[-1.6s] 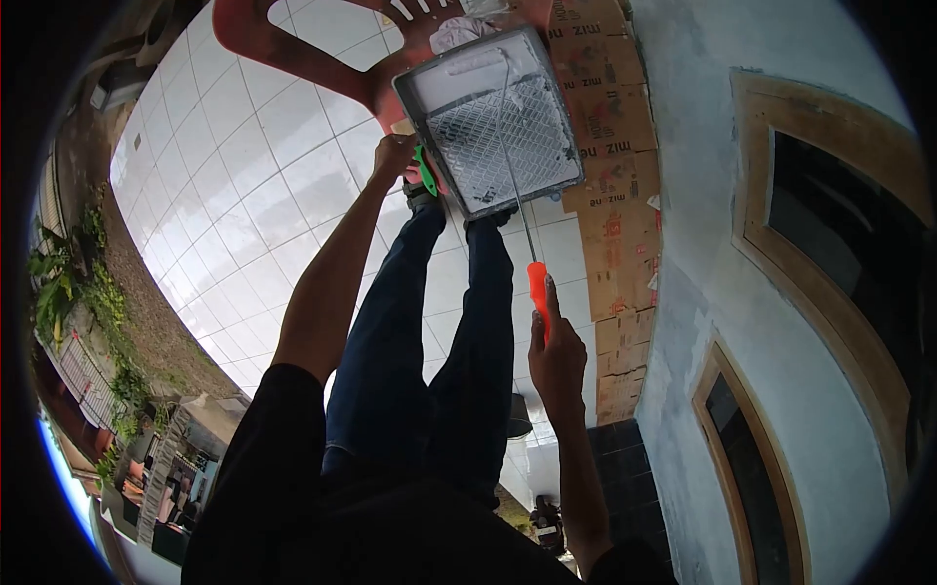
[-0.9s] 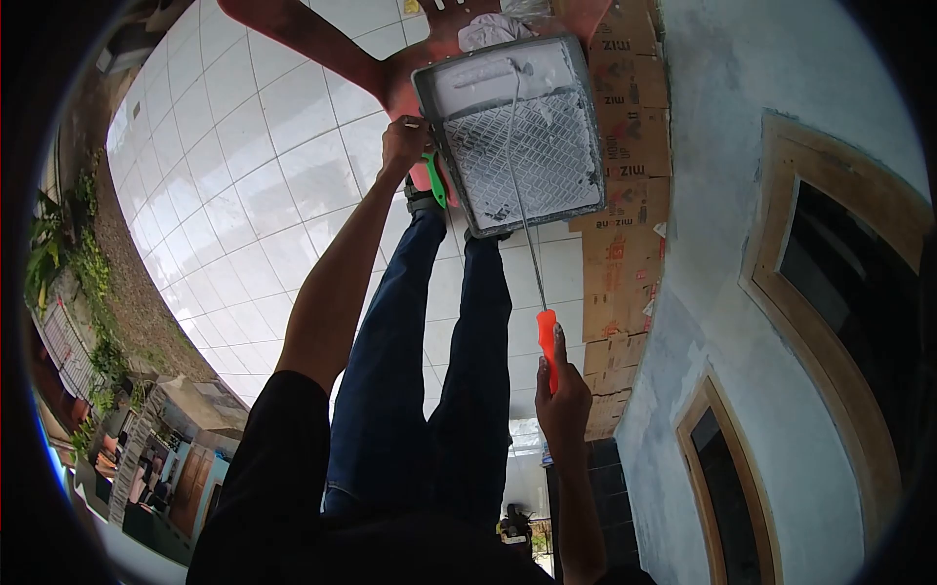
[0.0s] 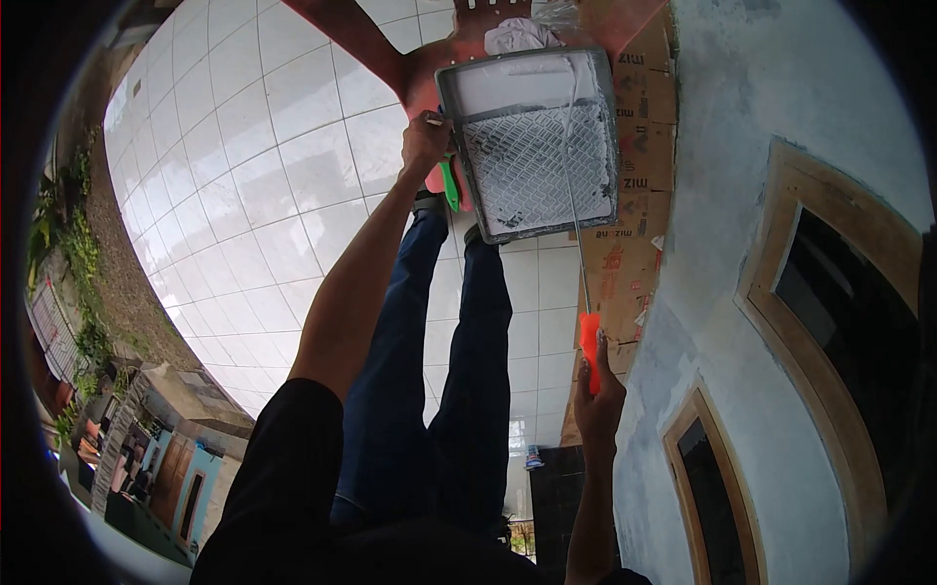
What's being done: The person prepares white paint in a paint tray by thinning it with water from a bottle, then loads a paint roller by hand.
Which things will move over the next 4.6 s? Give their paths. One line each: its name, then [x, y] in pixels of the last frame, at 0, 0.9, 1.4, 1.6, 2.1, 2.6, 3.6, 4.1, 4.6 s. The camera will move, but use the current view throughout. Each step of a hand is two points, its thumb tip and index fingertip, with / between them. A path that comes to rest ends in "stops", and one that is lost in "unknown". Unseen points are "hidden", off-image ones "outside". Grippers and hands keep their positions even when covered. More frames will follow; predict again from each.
paint roller with orange handle: [575, 222] [529, 237] [590, 227] [591, 218] [527, 226] [549, 239] [584, 225] [553, 250] [526, 242]
right hand: [584, 363]/[602, 334] [542, 386]/[560, 359] [593, 368]/[609, 345] [594, 357]/[611, 333] [546, 370]/[562, 344] [557, 377]/[577, 351] [592, 363]/[610, 339] [567, 386]/[584, 362] [541, 385]/[559, 360]

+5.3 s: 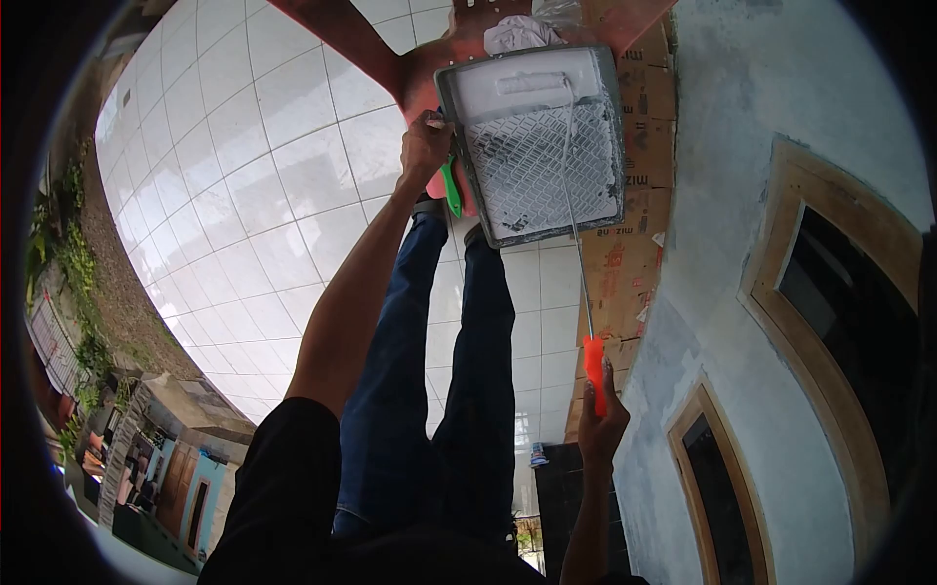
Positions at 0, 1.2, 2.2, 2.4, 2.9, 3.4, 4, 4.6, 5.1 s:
paint roller with orange handle: [578, 244] [574, 258] [569, 246] [592, 230] [551, 240] [585, 227] [602, 248] [573, 229] [537, 233]
right hand: [589, 386]/[606, 362] [587, 399]/[604, 375] [579, 388]/[596, 366] [591, 374]/[610, 353] [565, 385]/[582, 360] [588, 368]/[606, 348] [612, 383]/[628, 360] [565, 366]/[587, 341] [543, 375]/[563, 350]

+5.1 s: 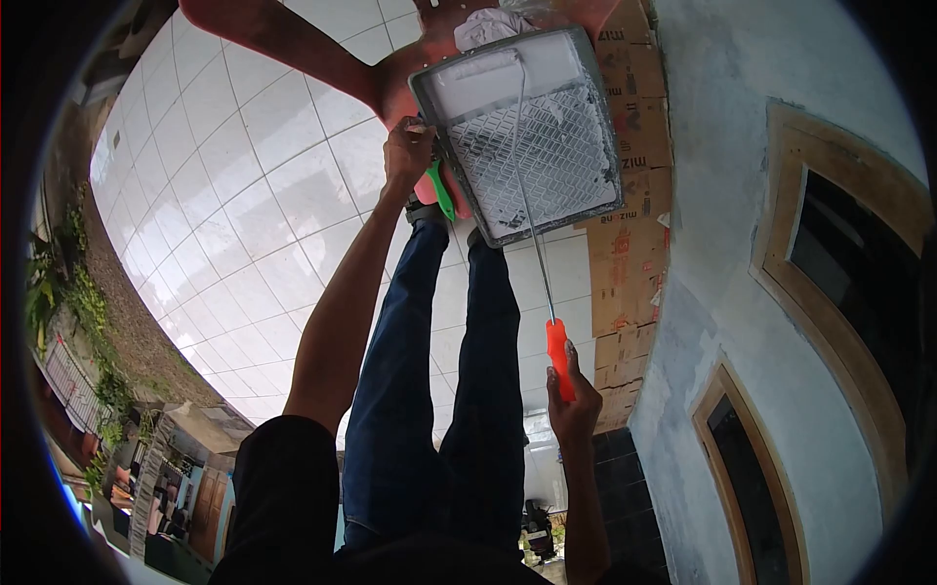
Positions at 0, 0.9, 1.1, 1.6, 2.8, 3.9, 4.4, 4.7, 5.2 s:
paint roller with orange handle: [531, 228] [584, 214] [575, 230] [544, 258] [561, 270] [571, 288] [595, 241] [609, 206] [543, 232]
right hand: [552, 373]/[570, 346] [603, 360]/[622, 334] [594, 373]/[611, 347] [576, 407]/[592, 382] [582, 422]/[599, 398] [590, 431]/[606, 409] [613, 384]/[631, 357] [636, 352]/[655, 323] [594, 380]/[609, 352]

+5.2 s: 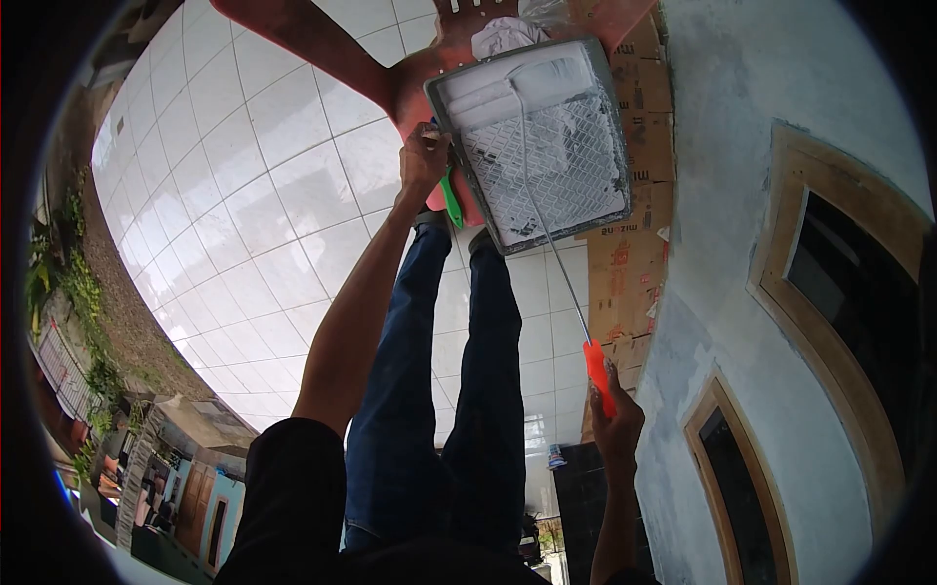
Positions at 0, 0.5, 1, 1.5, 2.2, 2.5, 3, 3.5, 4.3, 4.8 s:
paint roller with orange handle: [552, 244] [610, 230] [543, 258] [557, 236] [555, 245] [558, 262] [565, 254] [564, 241] [588, 236] [617, 251]
left hand: [447, 135]/[438, 132] [447, 134]/[431, 114] stops
right hand: [596, 390]/[612, 363] [621, 372]/[640, 346] [574, 401]/[591, 373] [575, 383]/[594, 354] [572, 391]/[593, 362] [578, 403]/[595, 376] [588, 399]/[604, 372] [590, 386]/[606, 360] [612, 378]/[628, 352] [640, 385]/[656, 361]

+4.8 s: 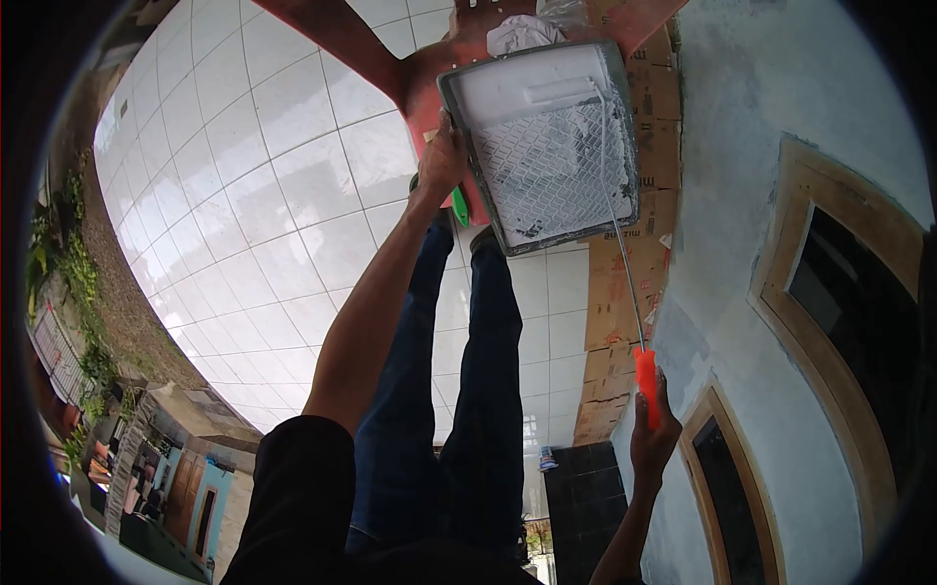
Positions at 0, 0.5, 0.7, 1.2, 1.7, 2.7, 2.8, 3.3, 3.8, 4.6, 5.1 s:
paint roller with orange handle: [625, 257] [591, 251] [590, 267] [561, 246] [614, 257] [577, 290] [579, 294] [568, 270] [545, 247] [539, 250] [556, 246]
right hand: [642, 394]/[659, 370] [610, 395]/[628, 370] [609, 415]/[627, 389] [578, 394]/[598, 368] [632, 400]/[649, 374] [599, 443]/[617, 416] [601, 449]/[619, 424] [588, 416]/[607, 389] [560, 398]/[579, 370] [558, 404]/[576, 377] [574, 397]/[595, 369]

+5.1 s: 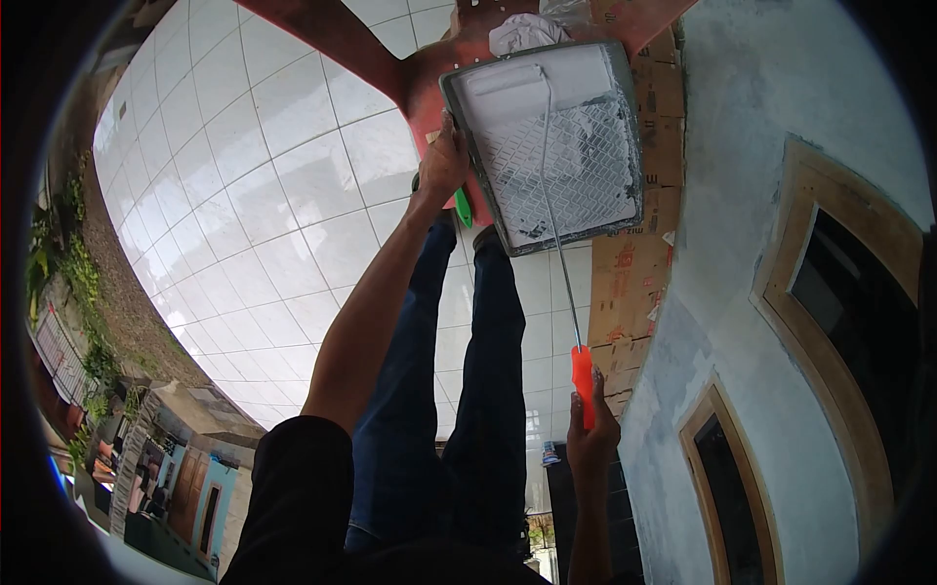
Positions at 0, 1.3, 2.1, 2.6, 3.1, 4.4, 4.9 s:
paint roller with orange handle: [559, 249] [625, 249] [571, 244] [608, 251] [617, 230] [579, 294] [576, 275]
right hand: [577, 399]/[598, 372] [640, 389]/[658, 365] [599, 390]/[614, 361] [629, 395]/[645, 370] [626, 376]/[645, 350] [601, 444]/[617, 421] [597, 422]/[615, 397]

